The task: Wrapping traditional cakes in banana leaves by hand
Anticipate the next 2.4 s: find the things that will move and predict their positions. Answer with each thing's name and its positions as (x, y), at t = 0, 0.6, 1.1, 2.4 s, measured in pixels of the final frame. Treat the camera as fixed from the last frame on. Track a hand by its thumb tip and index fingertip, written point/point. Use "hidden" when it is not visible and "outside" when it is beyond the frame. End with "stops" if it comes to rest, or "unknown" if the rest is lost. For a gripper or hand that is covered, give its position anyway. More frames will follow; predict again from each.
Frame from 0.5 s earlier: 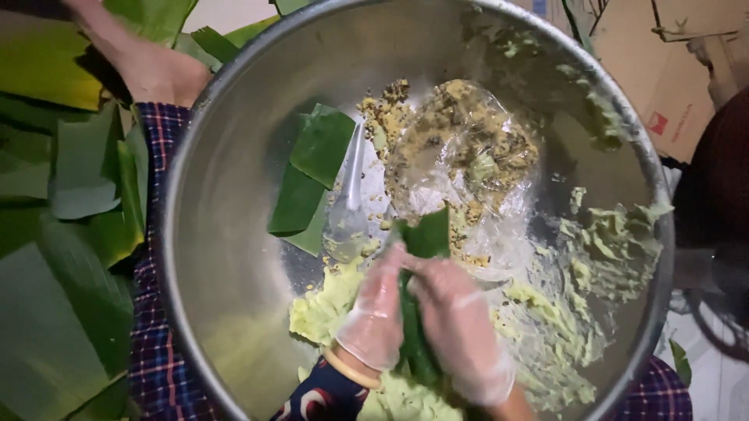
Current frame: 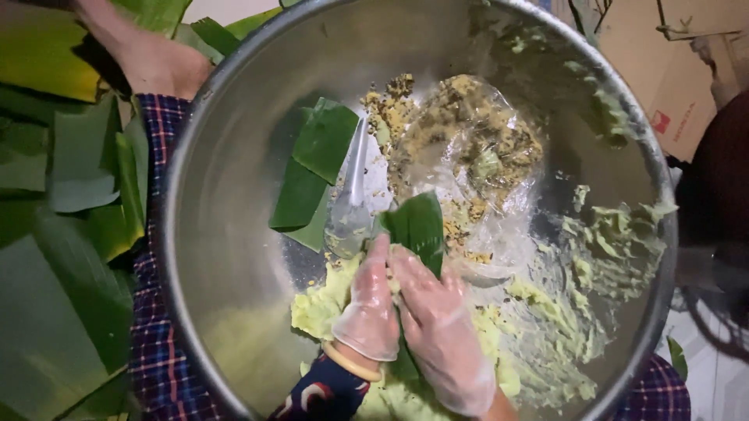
banana leaf wrap with pale green dough: (410, 271) (395, 259) (390, 252) (402, 263)
left hand: (391, 291)/(387, 241) (365, 252)/(379, 234) (365, 259)/(383, 224) (391, 244)/(398, 232)
right hand: (400, 306)/(386, 258) (389, 308)/(371, 252) (395, 294)/(391, 265) (408, 291)/(400, 265)

